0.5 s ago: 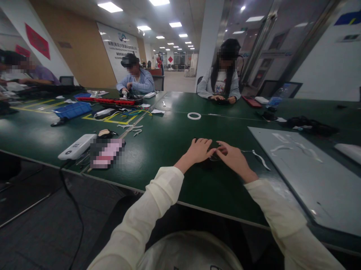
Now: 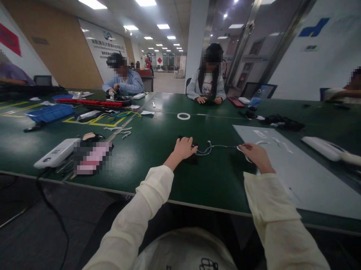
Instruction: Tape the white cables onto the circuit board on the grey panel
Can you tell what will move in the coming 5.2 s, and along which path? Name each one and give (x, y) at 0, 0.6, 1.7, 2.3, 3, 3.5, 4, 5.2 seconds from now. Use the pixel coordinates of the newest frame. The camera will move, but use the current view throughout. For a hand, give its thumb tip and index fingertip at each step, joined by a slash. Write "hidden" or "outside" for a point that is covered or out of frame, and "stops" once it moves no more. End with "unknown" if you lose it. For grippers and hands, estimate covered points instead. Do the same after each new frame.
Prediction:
circuit board in black frame with cables: (190, 154) (189, 152) (189, 151) (190, 152) (185, 147) (191, 151) (189, 150) (189, 148)
white tape strip: (246, 155) hidden (226, 152) (226, 142) (186, 146) (187, 149) (187, 149) (189, 152)
white tape strip: (261, 143) (261, 143) (261, 143) (261, 143) (261, 143) (263, 143) (255, 133) (183, 149)
right hand: (243, 147)/(245, 147) (229, 142)/(228, 143) (227, 150)/(231, 149) (226, 145)/(225, 147) (193, 160)/(187, 148) (267, 136)/(265, 138) (254, 130)/(251, 131) (230, 139)/(233, 133)

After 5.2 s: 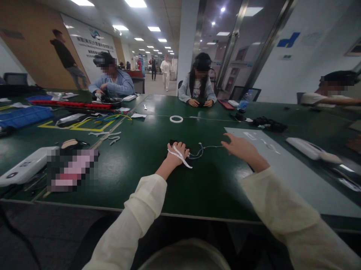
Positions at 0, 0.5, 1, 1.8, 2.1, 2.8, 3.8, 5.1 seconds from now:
circuit board in black frame with cables: (182, 154) (182, 154) (181, 153) (178, 151) (180, 151) (182, 153) (181, 155) (177, 134)
large grey panel: (283, 167) (283, 167) (283, 167) (283, 167) (283, 167) (281, 169) (271, 166) (224, 161)
white tape strip: (182, 157) (182, 159) (183, 159) (177, 152) (182, 157) (182, 157) (169, 161) (158, 138)
white tape strip: (175, 154) (175, 154) (175, 154) (171, 154) (175, 154) (176, 154) (163, 156) (152, 130)
white tape strip: (270, 146) (267, 145) (254, 128) (172, 154) (174, 158) (175, 158) (161, 159) (146, 127)
left hand: (188, 150)/(185, 148) (189, 150)/(186, 146) (188, 150)/(185, 146) (184, 152)/(186, 147) (187, 156)/(187, 150) (190, 150)/(187, 145) (185, 169)/(184, 147) (175, 147)/(180, 124)
right hand: (222, 143)/(225, 136) (271, 141)/(274, 147) (256, 128)/(252, 131) (175, 155)/(174, 143) (182, 164)/(180, 151) (229, 147)/(230, 142) (226, 146)/(225, 142) (192, 171)/(187, 163)

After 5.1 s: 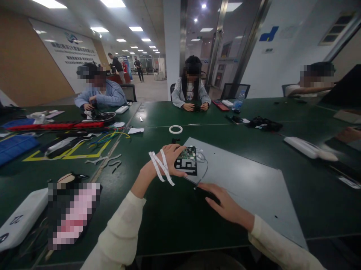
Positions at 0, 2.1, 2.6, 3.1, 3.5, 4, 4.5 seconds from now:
circuit board in black frame with cables: (186, 160) (199, 182) (199, 181) (199, 181) (198, 179) stops
large grey panel: (240, 187) hidden hidden hidden (209, 188) stops
white tape strip: (166, 168) (184, 190) (185, 189) (185, 189) (184, 187) (183, 186) (179, 188)
white tape strip: (160, 163) (178, 186) (178, 185) (178, 185) (178, 184) (177, 183) (172, 184)
white tape strip: (156, 167) (176, 192) (176, 191) (176, 190) (176, 188) (175, 188) (170, 188)
left hand: (187, 176)/(187, 148) (203, 198)/(197, 170) (203, 198)/(198, 170) (202, 198)/(197, 170) (202, 195)/(195, 168) (202, 192)/(194, 167) (194, 190)/(196, 170)

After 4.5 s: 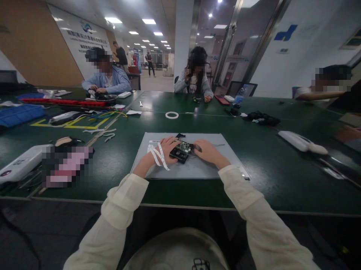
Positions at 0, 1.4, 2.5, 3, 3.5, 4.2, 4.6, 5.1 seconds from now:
circuit board in black frame with cables: (181, 151) (178, 145) (190, 141) (191, 141) (191, 143) (194, 143) (194, 145) (192, 148)
white tape strip: (162, 157) (160, 150) (167, 158) (163, 155) (151, 157) (149, 179) (144, 180) (136, 181)
white tape strip: (157, 152) (154, 149) (162, 155) (158, 153) (144, 154) (141, 179) (136, 179) (128, 179)
white tape strip: (154, 155) (152, 153) (159, 158) (154, 156) (141, 158) (138, 185) (133, 185) (124, 185)
left hand: (176, 160)/(181, 143) (166, 143)/(165, 140) (183, 155)/(183, 147) (176, 154)/(173, 154) (161, 155)/(166, 147) (162, 168)/(159, 157) (160, 170)/(157, 157) (154, 171)/(153, 157)
right hand: (194, 150)/(192, 148) (193, 142)/(189, 138) (201, 149)/(203, 146) (202, 149)/(204, 147) (203, 151)/(204, 145) (205, 152)/(205, 142) (203, 155)/(202, 141) (205, 151)/(200, 143)

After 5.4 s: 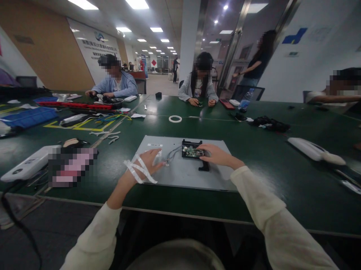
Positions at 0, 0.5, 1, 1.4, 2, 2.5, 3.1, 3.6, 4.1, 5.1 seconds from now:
white tape strip: (146, 170) (169, 157) (166, 153) (166, 154) (167, 154) (162, 149) (160, 147) (155, 143) (165, 154) (165, 155)
white tape strip: (138, 167) (163, 154) (160, 151) (160, 152) (161, 151) (157, 148) (155, 148) (151, 146) (160, 152) (159, 152)
white tape strip: (133, 172) (161, 158) (156, 153) (157, 155) (158, 153) (153, 150) (152, 151) (148, 149) (157, 154) (157, 154)
left hand: (163, 163)/(162, 151) (177, 154)/(178, 149) (171, 154)/(177, 150) (174, 155)/(178, 145) (180, 162)/(181, 144) (179, 147)/(179, 138) (171, 139)/(174, 137) (163, 133)/(164, 130) (184, 157)/(181, 135) (181, 162)/(181, 139)
right hand: (201, 158)/(196, 149) (195, 159)/(191, 149) (193, 160)/(190, 151) (195, 157)/(195, 142) (194, 160)/(195, 139) stops

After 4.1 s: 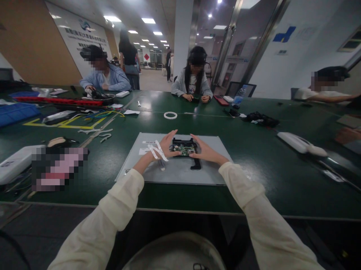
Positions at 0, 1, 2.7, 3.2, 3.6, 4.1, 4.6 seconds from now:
circuit board in black frame with cables: (184, 149) (183, 149) (181, 157) (186, 160) stops
white tape strip: (161, 151) (161, 151) (169, 157) (173, 162) stops
white tape strip: (156, 149) (155, 149) (164, 154) (168, 158) stops
white tape strip: (153, 151) (152, 151) (161, 158) (164, 160) stops
left hand: (180, 153)/(177, 131) (177, 158)/(177, 135) (184, 162)/(183, 145) (190, 171)/(188, 148) (188, 177)/(194, 153) (185, 176)/(196, 158) (190, 176)/(195, 155)
right hand: (190, 156)/(191, 135) (191, 157)/(190, 135) (176, 171)/(170, 163) (190, 151)/(185, 145) (195, 150)/(189, 148) (201, 149)/(198, 145) (204, 148)/(200, 141)

